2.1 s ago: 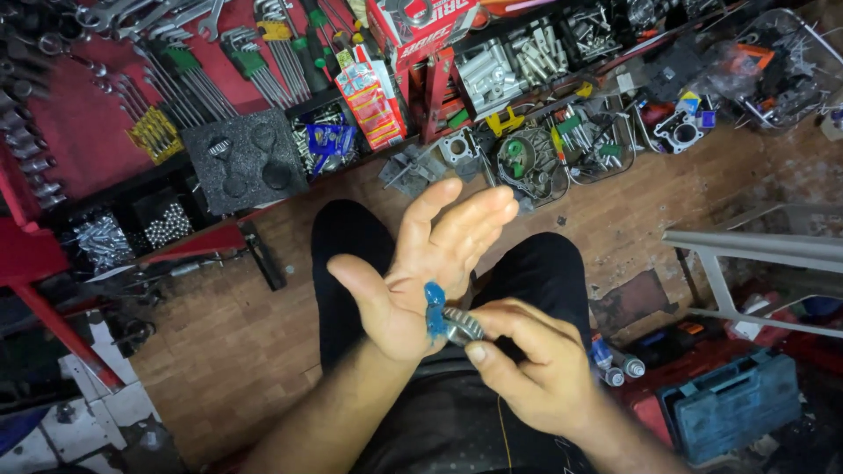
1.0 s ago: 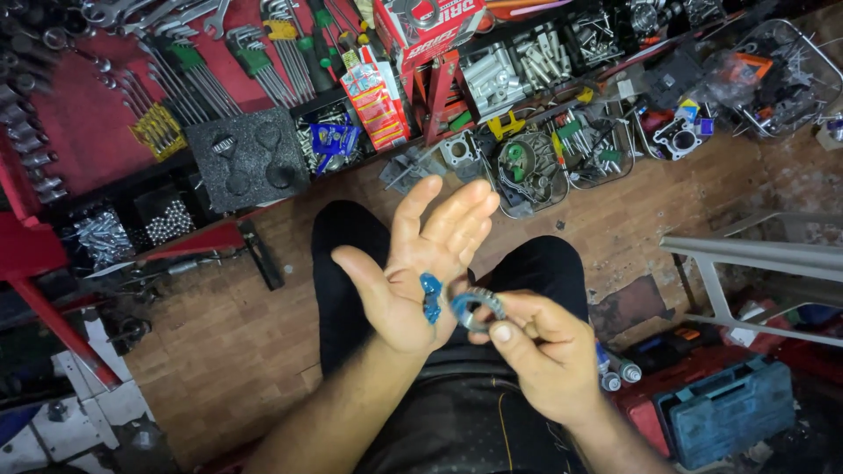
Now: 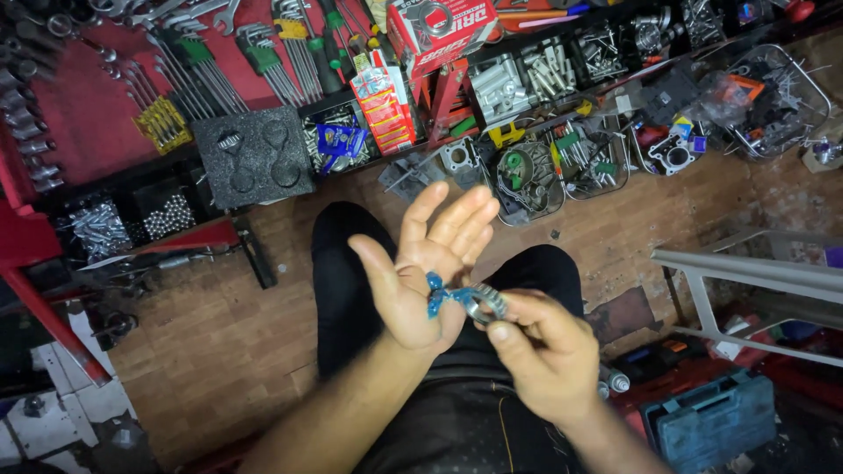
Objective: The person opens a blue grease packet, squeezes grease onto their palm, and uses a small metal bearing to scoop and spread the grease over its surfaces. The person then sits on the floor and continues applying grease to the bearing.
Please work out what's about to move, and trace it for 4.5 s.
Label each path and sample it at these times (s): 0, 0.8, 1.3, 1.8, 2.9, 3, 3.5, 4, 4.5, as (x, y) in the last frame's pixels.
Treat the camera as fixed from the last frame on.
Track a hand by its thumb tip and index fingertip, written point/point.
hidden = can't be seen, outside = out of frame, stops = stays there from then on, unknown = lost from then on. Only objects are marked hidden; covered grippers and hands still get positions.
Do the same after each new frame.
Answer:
metal tapered roller bearing: (485, 304) (476, 334) (480, 320) (482, 311) (467, 332) (461, 340) (466, 332) stops
left hand: (352, 247)/(444, 186) (348, 244)/(453, 190) (377, 239)/(481, 198) (357, 238)/(456, 189) (333, 252)/(450, 204) (340, 256)/(458, 206) (341, 269)/(447, 206) (328, 256)/(439, 198) (329, 266)/(450, 206)
right hand: (492, 327)/(490, 305) (494, 359)/(486, 331) (491, 341)/(483, 320) (488, 334)/(486, 309) (480, 361)/(475, 334) (472, 366)/(470, 338) (473, 356)/(472, 332) (472, 352)/(469, 343) (485, 357)/(479, 334)

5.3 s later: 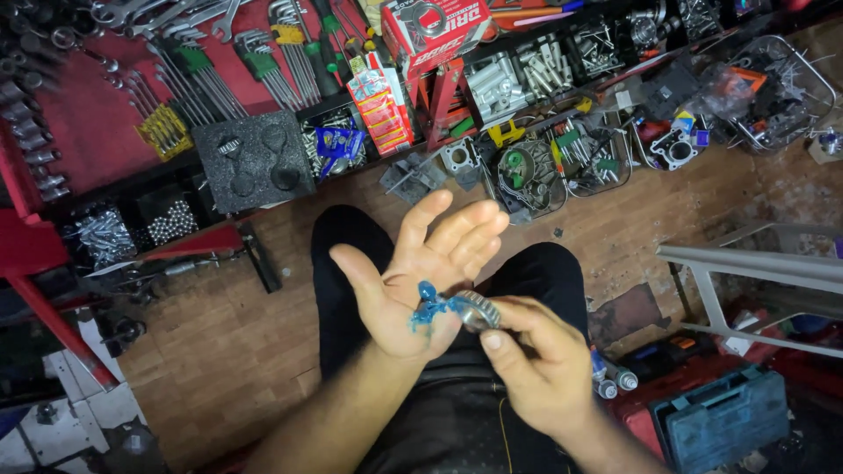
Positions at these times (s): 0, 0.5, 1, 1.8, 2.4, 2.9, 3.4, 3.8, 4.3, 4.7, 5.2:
metal tapered roller bearing: (477, 311) (468, 329) (458, 332) (474, 305) (463, 335) (468, 325) (467, 313) (464, 319) (466, 329) (456, 328) (448, 332)
left hand: (336, 259)/(446, 197) (332, 291)/(442, 222) (352, 286)/(471, 224) (346, 235)/(449, 196) (349, 289)/(465, 232) (327, 250)/(440, 206) (353, 243)/(465, 206) (348, 272)/(456, 217) (358, 296)/(468, 235) (351, 282)/(464, 230) (325, 252)/(442, 213)
right hand: (486, 336)/(478, 311) (476, 350)/(469, 323) (468, 350)/(463, 320) (484, 324)/(474, 300) (466, 352)/(464, 326) (481, 349)/(473, 317) (484, 324)/(470, 306) (474, 337)/(468, 314) (472, 349)/(466, 323) (468, 350)/(460, 322) (461, 341)/(450, 335)

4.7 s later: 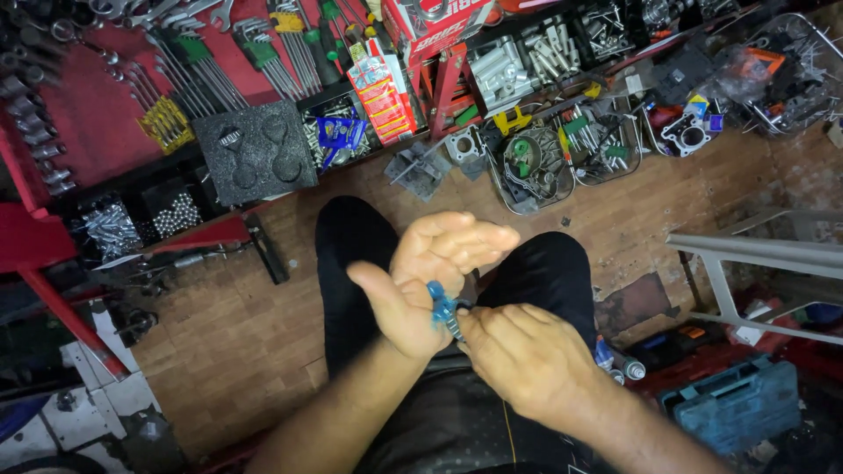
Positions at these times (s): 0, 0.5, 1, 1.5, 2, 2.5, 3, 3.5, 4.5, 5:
metal tapered roller bearing: (457, 321) (450, 325) (488, 286) (505, 255) (495, 269) (500, 276) (480, 255) (420, 226) (476, 278) (472, 293)
left hand: (349, 276)/(464, 222) (324, 246)/(442, 204) (384, 230)/(466, 208) (508, 275)/(511, 235) (487, 268)/(493, 257) (500, 283)/(507, 260) (466, 268)/(483, 224) (380, 228)/(429, 219) (452, 297)/(484, 244) (324, 235)/(446, 167)
right hand: (470, 343)/(461, 315) (462, 334)/(452, 328) (505, 308)/(499, 287) (504, 282)/(515, 258) (511, 313)/(506, 268) (516, 303)/(507, 269) (580, 325)/(519, 257) (457, 356)/(438, 269) (475, 301)/(487, 278) (477, 321)/(475, 287)

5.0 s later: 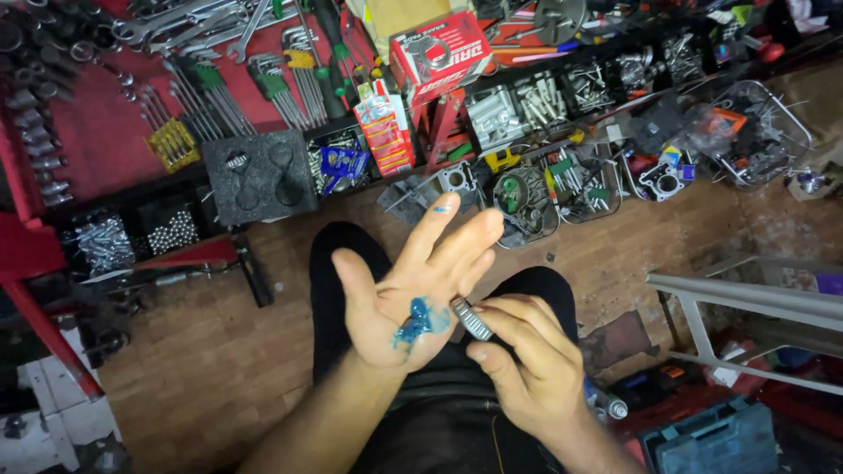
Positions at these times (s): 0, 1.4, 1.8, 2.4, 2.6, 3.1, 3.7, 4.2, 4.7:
metal tapered roller bearing: (472, 319) (466, 316) (448, 332) (441, 356) (442, 331) (439, 347) (450, 345) (459, 335) (438, 361)
left hand: (335, 257)/(451, 200) (341, 269)/(429, 193) (333, 260)/(435, 197) (328, 261)/(435, 200) (332, 262)/(445, 204) (327, 256)/(435, 197) (333, 257)/(439, 195) (344, 257)/(452, 199) (350, 255)/(457, 200)
right hand: (476, 345)/(474, 313) (480, 337)/(475, 311) (455, 356)/(455, 330) (453, 378)/(451, 354) (450, 360)/(456, 337) (448, 370)/(453, 347) (455, 367)/(456, 337) (457, 365)/(466, 342) (448, 385)/(451, 364)

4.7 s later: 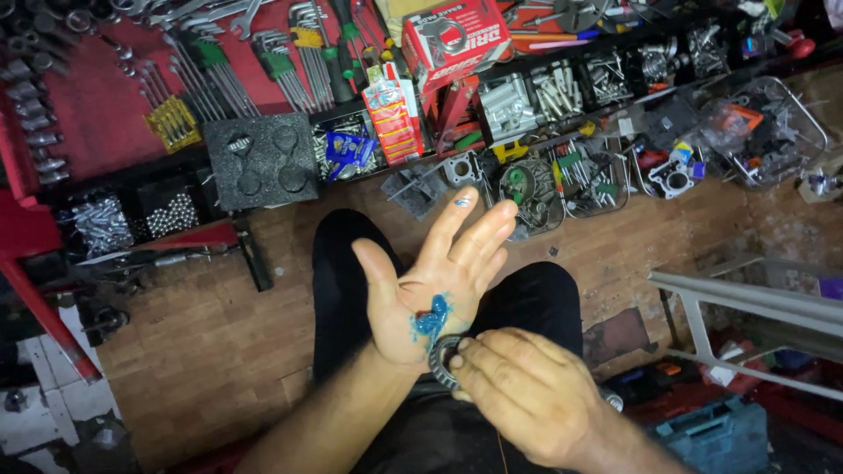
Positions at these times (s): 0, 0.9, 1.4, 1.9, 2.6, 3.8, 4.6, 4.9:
metal tapered roller bearing: (447, 362) (452, 345) (468, 351) (476, 341) (444, 371) (459, 344) (448, 369) (461, 367)
left hand: (357, 248)/(472, 193) (358, 250)/(475, 194) (345, 252)/(457, 189) (335, 251)/(447, 181) (350, 254)/(468, 189) (356, 264)/(464, 187) (355, 271)/(458, 190) (339, 264)/(431, 173)
right hand: (456, 387)/(460, 366) (455, 377)/(465, 352) (473, 373)/(474, 341) (481, 367)/(478, 339) (448, 396)/(457, 370) (462, 388)/(464, 366) (461, 401)/(462, 376) (465, 393)/(465, 360)

